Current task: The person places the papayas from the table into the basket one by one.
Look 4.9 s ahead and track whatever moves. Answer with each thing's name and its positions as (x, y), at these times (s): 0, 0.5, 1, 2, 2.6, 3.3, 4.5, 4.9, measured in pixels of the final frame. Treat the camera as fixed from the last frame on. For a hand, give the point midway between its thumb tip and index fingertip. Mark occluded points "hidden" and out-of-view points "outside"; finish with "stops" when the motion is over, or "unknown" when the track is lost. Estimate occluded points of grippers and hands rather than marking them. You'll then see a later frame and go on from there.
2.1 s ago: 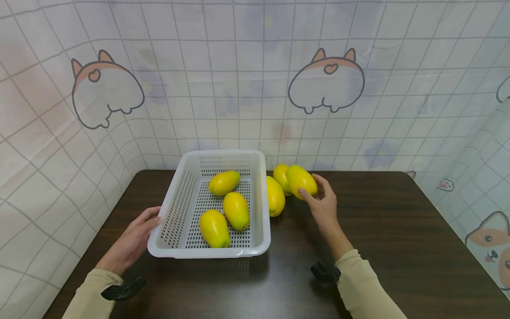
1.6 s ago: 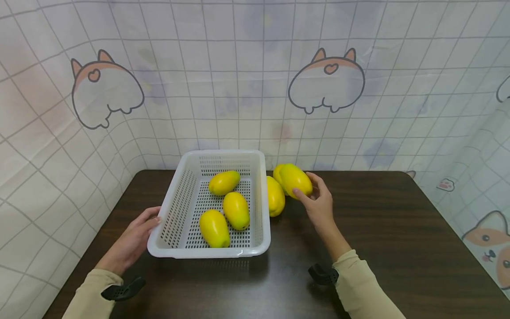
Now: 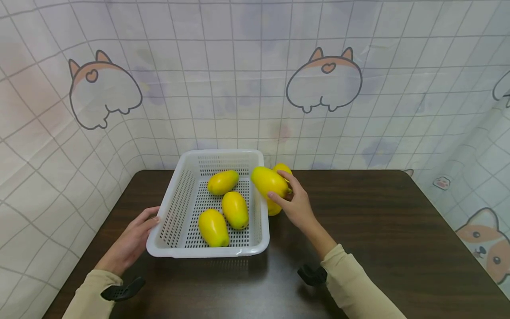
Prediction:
yellow papaya with green tip: (269, 183) (265, 181) (262, 181) (256, 179) (253, 178) (225, 187) stops
right hand: (273, 181) (267, 180) (265, 178) (259, 177) (256, 177) (265, 181) (280, 182) (283, 181)

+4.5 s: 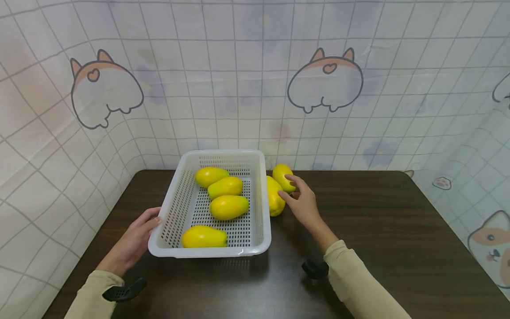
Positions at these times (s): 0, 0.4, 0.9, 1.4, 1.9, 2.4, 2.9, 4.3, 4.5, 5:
right hand: (280, 182) (284, 181) (286, 179) (287, 178) (288, 177) (287, 176) (286, 175) (291, 178) stops

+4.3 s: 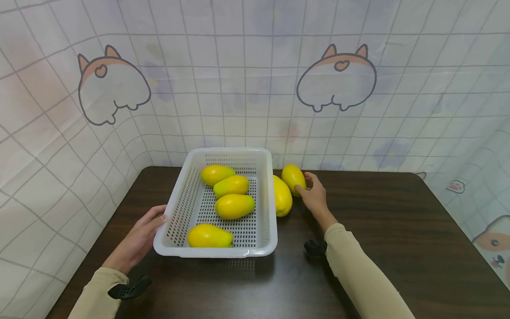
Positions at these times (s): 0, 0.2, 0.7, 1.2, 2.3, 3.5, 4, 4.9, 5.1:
yellow papaya with green tip: (293, 180) (296, 181) (300, 182) (299, 181) (300, 178) (293, 175) (291, 175) (279, 181) (278, 183)
right hand: (298, 178) (300, 180) (301, 180) (299, 181) (299, 177) (293, 173) (291, 174) (281, 177) (281, 177)

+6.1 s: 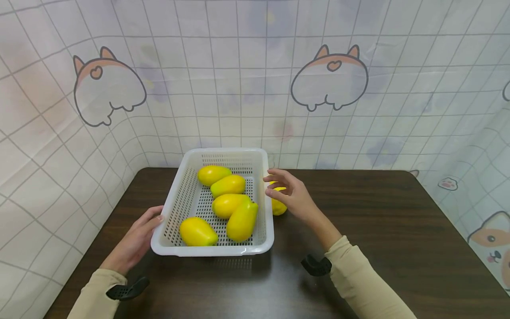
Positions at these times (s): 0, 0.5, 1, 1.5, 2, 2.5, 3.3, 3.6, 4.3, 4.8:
large yellow papaya: (278, 200) (278, 200) (278, 200) (278, 200) (278, 193) (277, 192) (280, 188) (282, 184) (284, 178) (284, 174)
right hand: (266, 181) (278, 177) (281, 179) (281, 183) (278, 187) (277, 188) (282, 186) (285, 184) (288, 177) (287, 174)

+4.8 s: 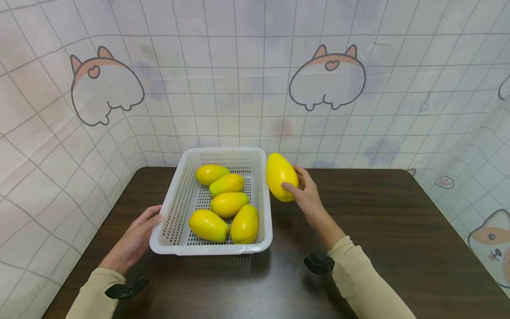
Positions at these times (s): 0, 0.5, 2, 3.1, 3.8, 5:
large yellow papaya: (282, 177) (279, 175) (257, 175) (244, 176) (237, 180) (204, 202)
right hand: (286, 173) (283, 171) (263, 171) (250, 170) (244, 174) (257, 170)

